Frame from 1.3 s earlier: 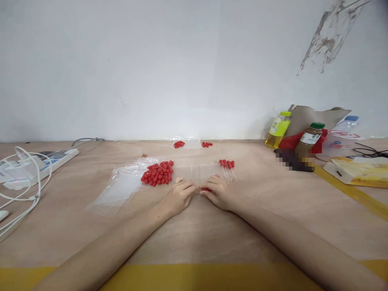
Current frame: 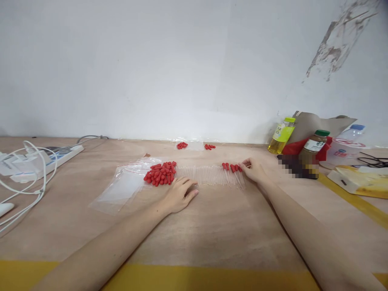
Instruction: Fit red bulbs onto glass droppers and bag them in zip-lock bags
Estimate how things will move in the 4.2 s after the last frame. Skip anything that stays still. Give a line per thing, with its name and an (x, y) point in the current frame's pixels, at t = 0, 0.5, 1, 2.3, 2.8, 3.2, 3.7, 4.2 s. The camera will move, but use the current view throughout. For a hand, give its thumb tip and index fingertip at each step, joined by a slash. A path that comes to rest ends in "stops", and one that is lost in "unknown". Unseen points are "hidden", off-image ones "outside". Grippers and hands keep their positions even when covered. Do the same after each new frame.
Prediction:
left hand: (197, 191)/(199, 185) (197, 191)/(198, 189) (197, 191)/(198, 190) (197, 191)/(198, 190) (195, 189)/(196, 185) (194, 189)/(196, 185) (187, 181)/(185, 176) (170, 171)/(166, 170)
right hand: (239, 164)/(242, 165) (235, 168)/(239, 168) (235, 174)/(239, 170) (241, 166)/(243, 165) (235, 169)/(238, 170) (230, 175)/(236, 177) (232, 167)/(238, 172) (216, 176)/(212, 174)

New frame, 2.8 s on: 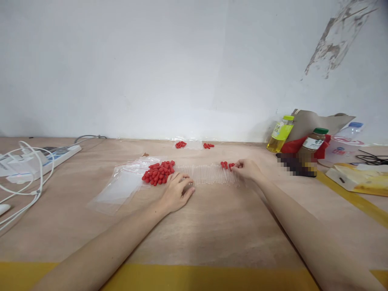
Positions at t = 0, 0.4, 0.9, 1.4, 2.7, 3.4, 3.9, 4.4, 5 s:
red rubber bulb: hidden hidden hidden hidden (184, 179) (190, 186) (193, 191) (192, 193) (234, 158)
glass dropper tube: hidden hidden hidden hidden (205, 181) (200, 186) (202, 191) (201, 192) (239, 164)
left hand: (193, 188)/(195, 184) (193, 188)/(194, 184) (186, 180)/(184, 175) (169, 171)/(165, 170) (187, 182)/(184, 179) (193, 187)/(197, 187) (196, 193)/(198, 196) (197, 194)/(199, 195) (192, 189)/(195, 176)
right hand: (234, 168)/(237, 169) (229, 173)/(235, 176) (231, 166)/(237, 170) (215, 174)/(210, 173) (211, 183)/(207, 181) (208, 187)/(202, 186) (208, 190)/(206, 193) (204, 192)/(205, 197) (236, 164)/(240, 172)

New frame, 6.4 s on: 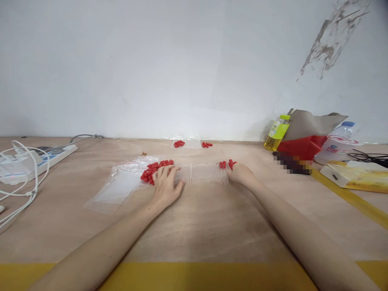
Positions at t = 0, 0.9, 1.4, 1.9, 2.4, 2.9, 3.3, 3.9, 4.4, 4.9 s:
red rubber bulb: hidden hidden hidden (165, 150) (184, 187) (187, 186) (190, 194) (191, 197) (200, 172) (228, 161)
glass dropper tube: hidden (206, 184) (206, 183) (206, 183) (203, 181) (198, 186) (199, 192) (198, 197) (210, 178) hidden
left hand: (182, 180)/(181, 169) (185, 163)/(181, 163) (175, 160)/(171, 161) (169, 151)/(168, 152) (188, 188)/(184, 187) (191, 189)/(194, 187) (193, 196)/(196, 199) (194, 201)/(197, 201) (189, 192)/(191, 176) (188, 192)/(190, 181)
right hand: (229, 169)/(231, 173) (218, 185)/(213, 185) (218, 185)/(213, 186) (218, 185)/(213, 185) (213, 184)/(207, 182) (207, 189)/(201, 187) (206, 192)/(201, 194) (204, 197)/(205, 204) (215, 178)/(214, 183) (231, 168)/(232, 168)

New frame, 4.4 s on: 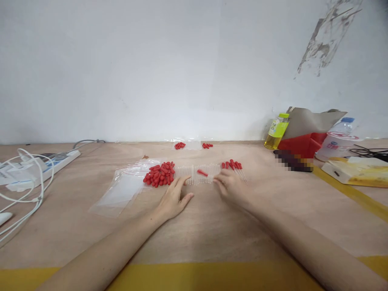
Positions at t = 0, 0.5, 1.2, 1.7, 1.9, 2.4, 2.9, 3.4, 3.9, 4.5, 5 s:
red rubber bulb: (202, 173) (229, 161) (229, 163) (229, 163) hidden hidden hidden hidden hidden hidden hidden
red rubber bulb: hidden hidden hidden hidden hidden hidden (175, 165) (190, 186) (191, 187) (193, 195) (190, 198)
glass dropper tube: hidden hidden hidden hidden hidden (208, 166) (206, 179) (201, 187) (200, 186) (202, 193) (201, 196)
left hand: (191, 193)/(192, 177) (190, 194)/(192, 182) (190, 194)/(193, 186) (190, 192)/(191, 185) (179, 181)/(177, 177) (176, 171)/(169, 171) (178, 166)/(174, 168) (190, 188)/(195, 187) (192, 190)/(195, 189) (196, 197)/(198, 199) (197, 199)/(198, 201)
right hand: (216, 179)/(215, 184) (233, 168)/(233, 168) (229, 172)/(232, 176) (224, 167)/(229, 173) (228, 167)/(233, 173) (220, 173)/(213, 169) (215, 181)/(212, 182) (211, 186)/(207, 189) (210, 188)/(206, 189) (212, 191)/(207, 194) (206, 195)/(206, 202)

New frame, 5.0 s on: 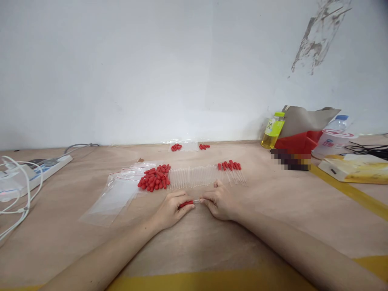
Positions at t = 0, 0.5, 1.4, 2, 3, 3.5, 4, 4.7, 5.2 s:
red rubber bulb: (187, 203) (212, 161) hidden hidden hidden hidden hidden hidden hidden
glass dropper tube: (198, 200) (220, 168) hidden hidden hidden hidden hidden hidden hidden
red rubber bulb: hidden hidden hidden hidden (188, 199) (186, 194) (191, 199) (189, 202) (204, 177)
glass dropper tube: hidden hidden hidden (218, 161) (206, 182) (199, 192) (199, 198) (199, 200) (214, 182)
left hand: (194, 204)/(194, 205) (190, 197)/(194, 189) (190, 197)/(194, 197) (164, 178)/(159, 178) (185, 200)/(185, 199) (191, 195)/(192, 197) (192, 198)/(195, 205) (194, 204)/(195, 205) (191, 198)/(194, 188)
right hand: (203, 199)/(203, 206) (222, 171)/(222, 176) (223, 171)/(226, 176) (221, 167)/(223, 170) (213, 185)/(210, 186) (207, 194)/(204, 196) (207, 196)/(202, 198) (203, 199)/(205, 207) (218, 182)/(217, 187)

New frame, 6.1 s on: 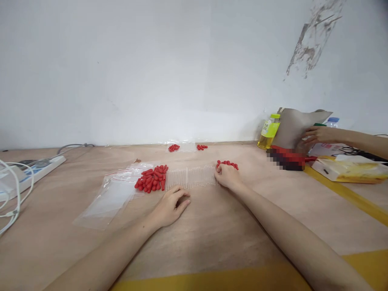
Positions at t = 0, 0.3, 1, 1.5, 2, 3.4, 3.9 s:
red rubber bulb: hidden hidden hidden (151, 161) (179, 184) (184, 203) (188, 203)
glass dropper tube: hidden hidden (200, 184) (203, 182) (203, 184) (197, 200) (196, 202)
left hand: (188, 200)/(192, 198) (188, 200)/(192, 198) (165, 166)/(160, 165) (157, 159)/(154, 164) (177, 183)/(178, 183) (191, 204)/(193, 205) (191, 205)/(194, 204)
right hand: (218, 172)/(219, 174) (219, 173)/(220, 175) (214, 187)/(206, 184) (212, 186)/(208, 186) (211, 185)/(207, 186) (203, 198)/(201, 202) (199, 201)/(201, 208)

